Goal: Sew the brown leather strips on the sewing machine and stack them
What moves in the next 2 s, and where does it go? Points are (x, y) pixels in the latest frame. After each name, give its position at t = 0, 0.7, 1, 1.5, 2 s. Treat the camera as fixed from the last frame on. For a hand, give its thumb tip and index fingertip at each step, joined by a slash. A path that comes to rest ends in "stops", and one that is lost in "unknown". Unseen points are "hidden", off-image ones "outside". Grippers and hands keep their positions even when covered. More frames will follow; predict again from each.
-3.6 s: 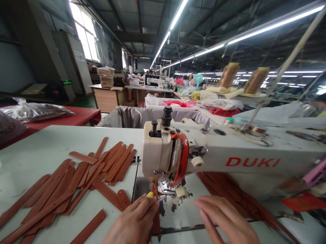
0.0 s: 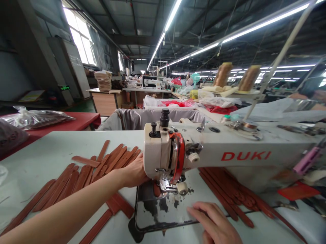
brown leather strip: hidden (158, 210) (158, 209) (158, 206) (156, 194)

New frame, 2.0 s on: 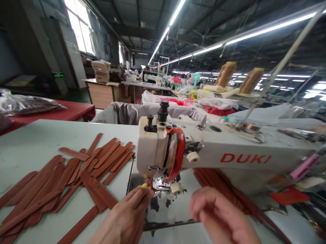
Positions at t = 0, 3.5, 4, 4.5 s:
brown leather strip: (148, 193) hidden (118, 169) (118, 169)

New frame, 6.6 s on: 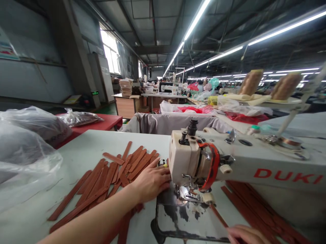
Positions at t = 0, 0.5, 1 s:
brown leather strip: (152, 163) (140, 170) hidden
left hand: (169, 181)/(171, 172) (125, 231)/(137, 201) (163, 223)/(190, 210)

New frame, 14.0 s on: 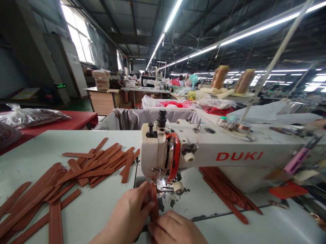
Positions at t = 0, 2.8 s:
right hand: (152, 229)/(152, 228) (229, 220)/(224, 204)

